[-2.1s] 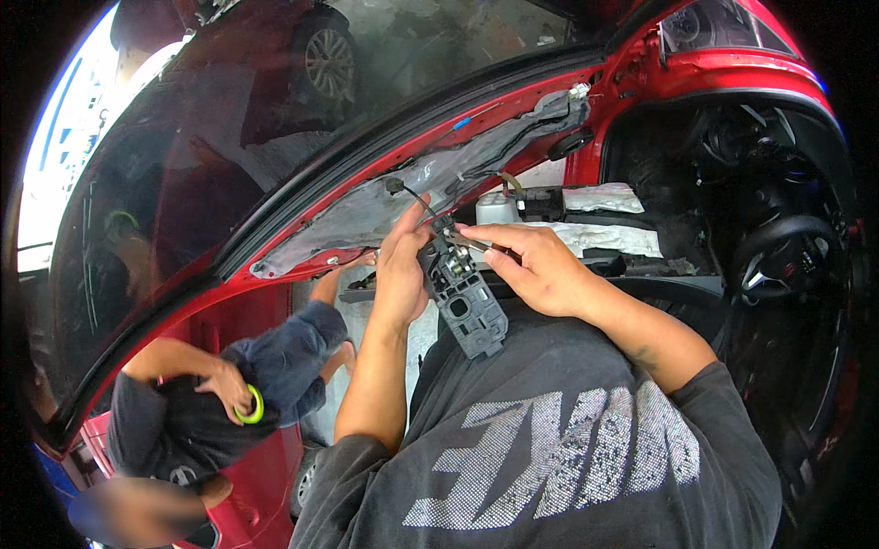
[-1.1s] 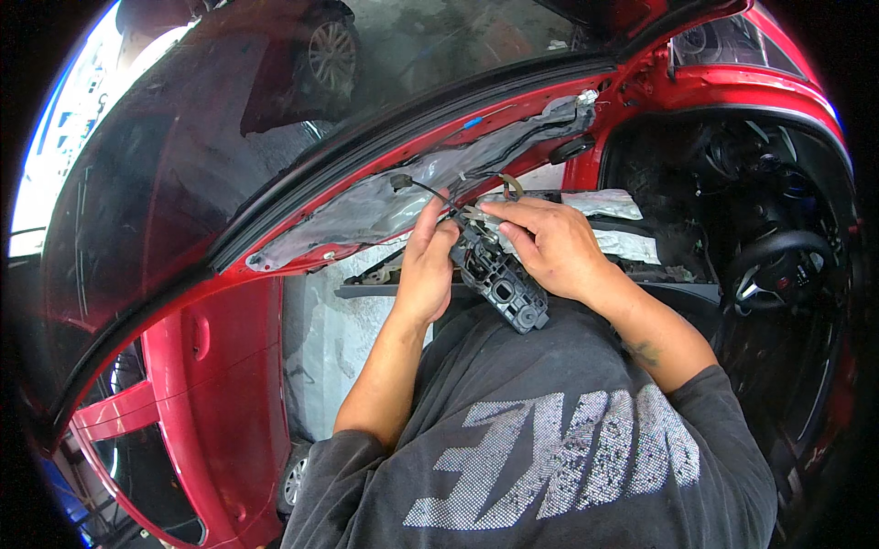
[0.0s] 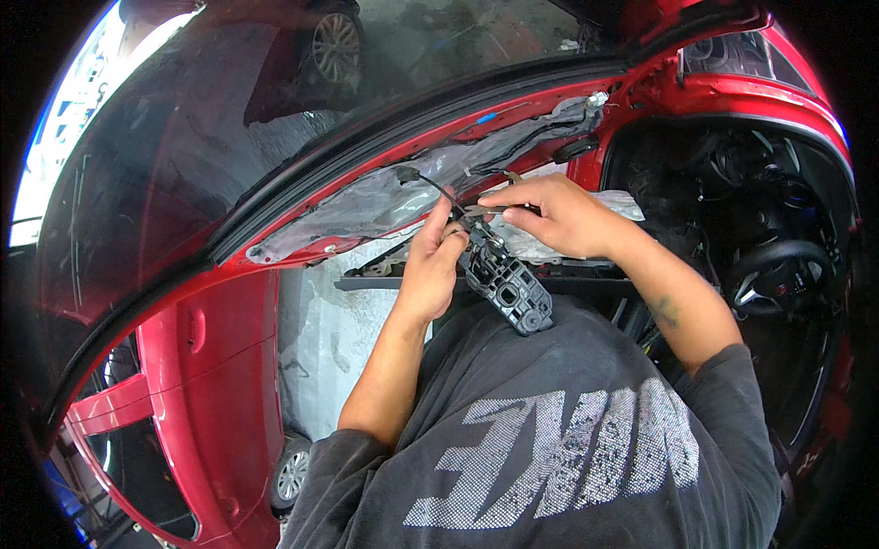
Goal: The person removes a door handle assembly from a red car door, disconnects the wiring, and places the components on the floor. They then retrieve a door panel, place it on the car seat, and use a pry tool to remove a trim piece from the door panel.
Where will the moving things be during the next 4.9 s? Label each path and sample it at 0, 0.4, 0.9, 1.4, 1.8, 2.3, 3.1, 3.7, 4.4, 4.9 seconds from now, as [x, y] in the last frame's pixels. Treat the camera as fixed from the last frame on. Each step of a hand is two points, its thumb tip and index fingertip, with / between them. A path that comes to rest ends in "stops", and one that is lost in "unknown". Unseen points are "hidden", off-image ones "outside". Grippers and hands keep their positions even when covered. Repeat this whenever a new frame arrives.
black door handle assembly with silver lever: [504, 279] [502, 279] [499, 280] [502, 279] [499, 281] [499, 277] [505, 278] [516, 263] [527, 260] [534, 247]
small metal pry tool: [505, 210] [505, 228] [493, 231] [490, 235] [490, 236] [494, 234] [527, 222] hidden hidden hidden
left hand: [465, 233]/[449, 189] [462, 237]/[449, 189] [460, 239]/[444, 191] [458, 240]/[445, 189] [457, 242]/[445, 191] [459, 238]/[448, 191] [466, 236]/[457, 189] [473, 231]/[465, 189] [485, 234]/[471, 200] [503, 227]/[489, 197]
right hand: [509, 219]/[485, 202] [523, 234]/[508, 224] [512, 238]/[491, 222] [513, 239]/[496, 224] [504, 245]/[487, 236] [504, 239]/[488, 232] [530, 236]/[522, 221] [516, 277]/[514, 226] [524, 271]/[517, 235] [533, 260]/[529, 217]

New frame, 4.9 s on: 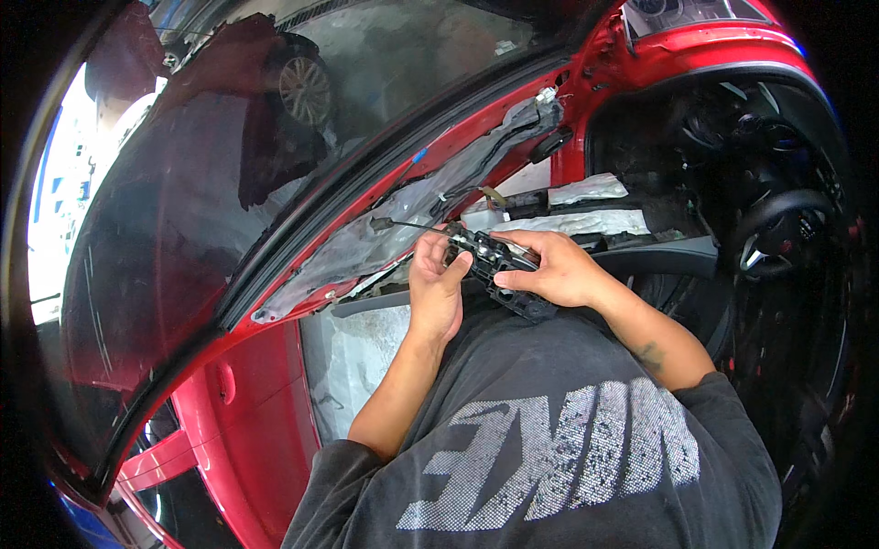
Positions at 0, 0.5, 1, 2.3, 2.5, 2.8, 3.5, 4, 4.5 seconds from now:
black door handle assembly with silver lever: [503, 270] [514, 274] [514, 281] [619, 197] [629, 203] [605, 219] [617, 202] [691, 196] [734, 213]
small metal pry tool: hidden [525, 243] [514, 243] hidden hidden hidden [655, 229] [728, 218] [763, 234]
left hand: [470, 256]/[452, 230] [473, 263]/[452, 226] [468, 248]/[457, 228] [459, 236]/[463, 237] [484, 205]/[485, 199] [607, 210]/[582, 129] [601, 231]/[554, 121] [503, 270]/[485, 197] [552, 299]/[535, 279]
right hand: [500, 285]/[494, 242] [509, 276]/[500, 260] [513, 267]/[504, 266] [640, 199]/[562, 185] [645, 212]/[564, 187] [619, 218]/[587, 221] [639, 261]/[615, 188] [712, 227]/[685, 194] [756, 244]/[740, 224]

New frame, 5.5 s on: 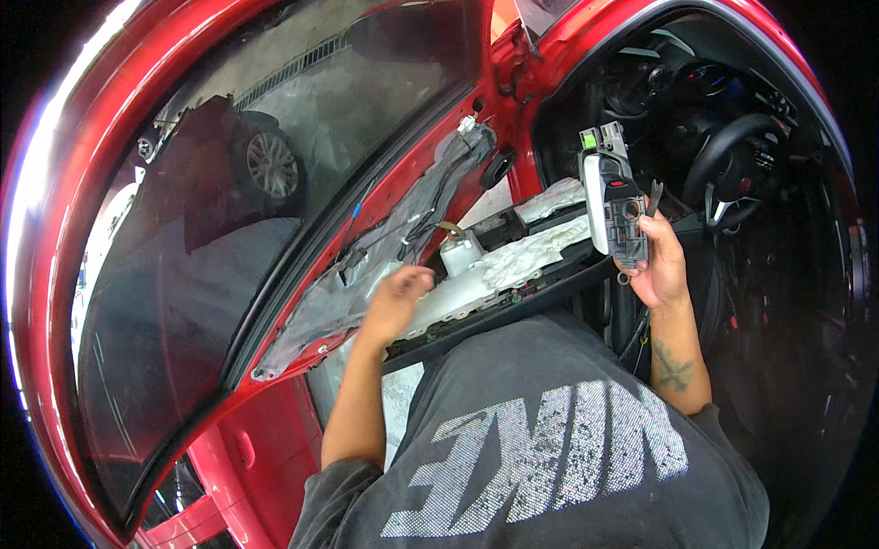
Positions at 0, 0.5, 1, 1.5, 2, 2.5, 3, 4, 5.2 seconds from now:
black door handle assembly with silver lever: [614, 196] [560, 216] [512, 228] [515, 239] [514, 231] [498, 235] [473, 258] [484, 247] [513, 243]
small metal pry tool: [654, 200] [600, 216] [563, 225] [566, 228] [569, 224] [566, 249] [561, 255] [552, 268] [571, 278]
left hand: [432, 283]/[433, 281] [387, 283]/[387, 279] [461, 265]/[448, 248] [485, 290]/[434, 190] [490, 293]/[435, 189] [503, 293]/[439, 196] [499, 290]/[463, 231] [506, 294]/[436, 210] [530, 311]/[477, 217]
right hand: [646, 217]/[622, 197] [590, 241]/[566, 211] [552, 252]/[520, 226] [550, 255]/[518, 226] [542, 256]/[518, 220] [526, 294]/[511, 217] [496, 329]/[488, 246] [513, 322]/[502, 233] [522, 318]/[503, 245]

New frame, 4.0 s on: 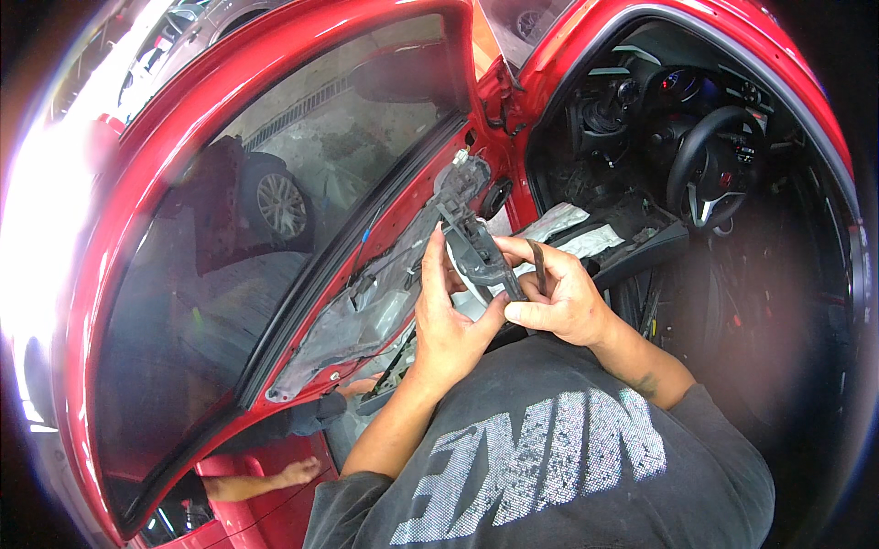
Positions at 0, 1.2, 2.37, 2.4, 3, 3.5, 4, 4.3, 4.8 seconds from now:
black door handle assembly with silver lever: [478, 254] [502, 249] [496, 250] [496, 250] [492, 244] [484, 246] [490, 248] [494, 248] [495, 254]
small metal pry tool: [538, 266] [559, 277] [541, 277] [541, 277] [536, 271] [526, 299] [590, 264] [592, 265] [592, 280]
left hand: [501, 297]/[435, 225] [522, 305]/[469, 227] [524, 292]/[465, 228] [523, 291]/[465, 227] [521, 284]/[464, 221] [480, 265]/[456, 211] [444, 266]/[452, 205] [449, 266]/[456, 207] [432, 251]/[453, 205]
right hand: [508, 316]/[493, 241] [518, 317]/[496, 254] [511, 303]/[484, 283] [512, 303]/[485, 282] [508, 295]/[483, 276] [519, 274]/[498, 235] [531, 281]/[552, 197] [532, 282]/[555, 199] [535, 316]/[554, 228]

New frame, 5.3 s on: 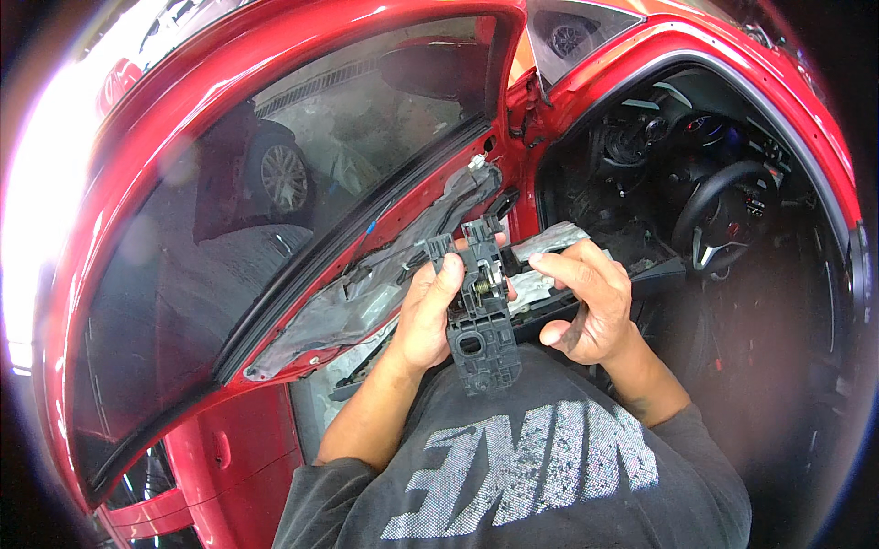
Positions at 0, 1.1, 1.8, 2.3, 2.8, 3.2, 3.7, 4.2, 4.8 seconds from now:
black door handle assembly with silver lever: [475, 305] [491, 322] [396, 307] [398, 314] [380, 298] [408, 295] [429, 305] [417, 308] [422, 298]
small metal pry tool: [573, 329] [589, 296] hidden hidden hidden hidden hidden hidden hidden
long tapered plastic trim piece: hidden hidden [647, 346] [634, 346] [633, 347] [659, 270] [503, 221] [487, 220] [488, 213]
left hand: [445, 248]/[496, 237] [455, 261]/[514, 255] [382, 274]/[400, 270] [389, 278]/[416, 296] [361, 264]/[389, 271] [397, 264]/[409, 232] [408, 270]/[422, 225] [369, 250]/[408, 239] [371, 242]/[414, 232]
right hand: [527, 344]/[538, 259] [551, 289]/[574, 272] [715, 289]/[696, 290] [614, 375]/[619, 386] [615, 363]/[619, 366] [619, 339]/[635, 326] [619, 313]/[609, 255] [618, 311]/[606, 247] [616, 314]/[606, 248]

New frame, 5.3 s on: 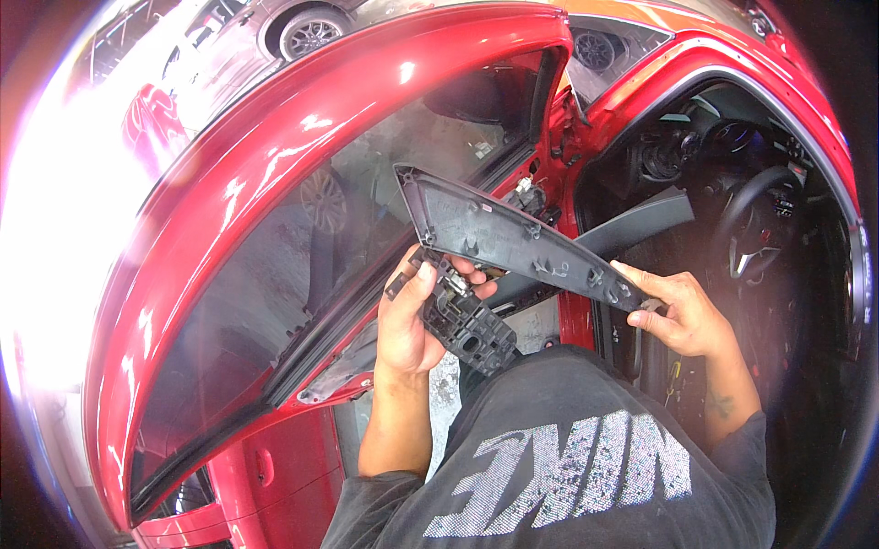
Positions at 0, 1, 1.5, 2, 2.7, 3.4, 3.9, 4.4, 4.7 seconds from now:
black door handle assembly with silver lever: [459, 313] [469, 321] [540, 318] hidden hidden [683, 360] stops
long tapered plastic trim piece: [511, 239] [583, 229] [566, 238] [666, 278] [715, 358] [684, 319] [678, 325] stops
large dark gray door panel: [529, 285] [529, 285] [529, 285] [566, 260] [580, 254] [532, 300] [509, 323] [534, 343] [568, 341]
left hand: [421, 267]/[449, 259] [424, 263]/[461, 265] [536, 292]/[532, 277] [495, 310]/[475, 265] [497, 312]/[475, 304] [438, 378]/[421, 376] [423, 414]/[401, 416] [435, 424]/[412, 424] [454, 415]/[431, 413]
right hand: [635, 323]/[618, 261] [615, 335]/[623, 323] [561, 372]/[577, 303] [627, 349]/[647, 336] [665, 382]/[680, 392] [661, 377]/[678, 371] [677, 379]/[688, 382] [667, 380]/[677, 376] [652, 341]/[669, 329]

